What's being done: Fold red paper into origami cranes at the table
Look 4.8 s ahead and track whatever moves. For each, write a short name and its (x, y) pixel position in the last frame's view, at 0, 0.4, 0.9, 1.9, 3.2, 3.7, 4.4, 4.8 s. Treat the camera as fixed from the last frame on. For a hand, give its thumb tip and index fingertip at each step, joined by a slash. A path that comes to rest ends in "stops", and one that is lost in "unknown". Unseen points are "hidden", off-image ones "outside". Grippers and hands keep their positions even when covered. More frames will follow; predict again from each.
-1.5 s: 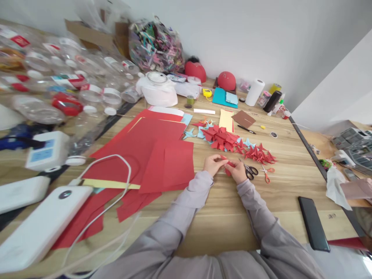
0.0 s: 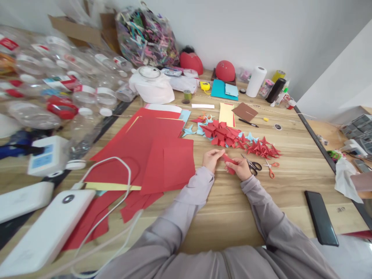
left hand: (224, 149)/(224, 153) (228, 154)/(226, 151) (231, 158)/(228, 153) (228, 153)/(225, 153) (231, 158)/(228, 154) stops
right hand: (225, 163)/(225, 166) (227, 162)/(226, 166) (229, 160)/(224, 168) (234, 157)/(230, 153) (231, 160)/(233, 157) (232, 160)/(233, 157) stops

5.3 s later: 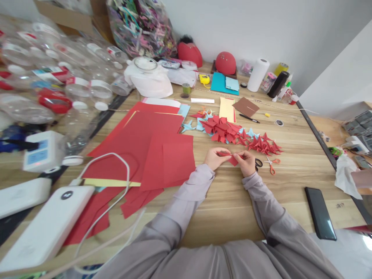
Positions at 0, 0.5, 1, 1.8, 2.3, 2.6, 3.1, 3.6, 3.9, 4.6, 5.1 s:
left hand: (232, 157)/(230, 153) (232, 156)/(230, 154) (232, 155)/(230, 153) (234, 157)/(228, 143) (233, 156)/(228, 147) (235, 156)/(229, 146) (235, 159)/(231, 149) (236, 160)/(231, 150) (236, 160)/(232, 154) (238, 159)/(231, 151) (233, 153)/(226, 147)

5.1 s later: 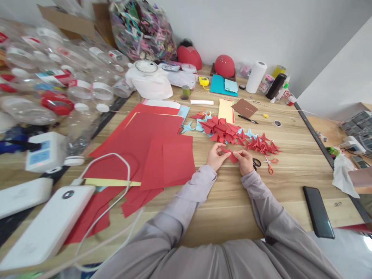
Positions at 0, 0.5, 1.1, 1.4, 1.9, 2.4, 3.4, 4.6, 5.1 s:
left hand: (232, 153)/(225, 147) (231, 154)/(226, 151) (231, 154)/(226, 152) (231, 154)/(225, 152) (232, 153)/(227, 153) (228, 151)/(224, 150) (228, 152)/(224, 152) (225, 149)/(224, 149) (225, 150)/(225, 144)
right hand: (233, 152)/(235, 154) (232, 153)/(233, 155) (227, 158)/(231, 152) (226, 158)/(230, 152) (226, 158)/(230, 148) (227, 158)/(231, 149) (231, 153)/(233, 151) (241, 148)/(240, 153) (241, 148)/(238, 154)

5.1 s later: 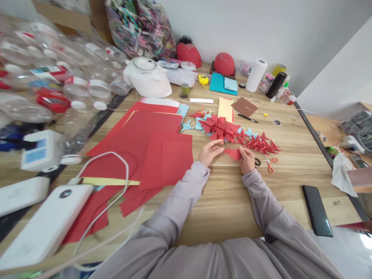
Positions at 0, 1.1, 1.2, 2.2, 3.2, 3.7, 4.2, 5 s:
left hand: (224, 149)/(224, 143) (227, 155)/(224, 153) (226, 155)/(223, 154) (228, 157)/(228, 153) (224, 148)/(223, 147) (229, 155)/(228, 151) (230, 158)/(228, 153) (230, 155)/(229, 154)

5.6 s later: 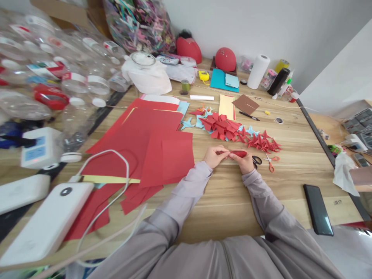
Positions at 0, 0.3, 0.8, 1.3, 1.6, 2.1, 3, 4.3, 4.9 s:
left hand: (231, 153)/(231, 154) (232, 153)/(230, 155) (232, 153)/(229, 154) (228, 148)/(229, 150) (226, 146)/(229, 148) (228, 152)/(227, 149) (232, 153)/(230, 152) stops

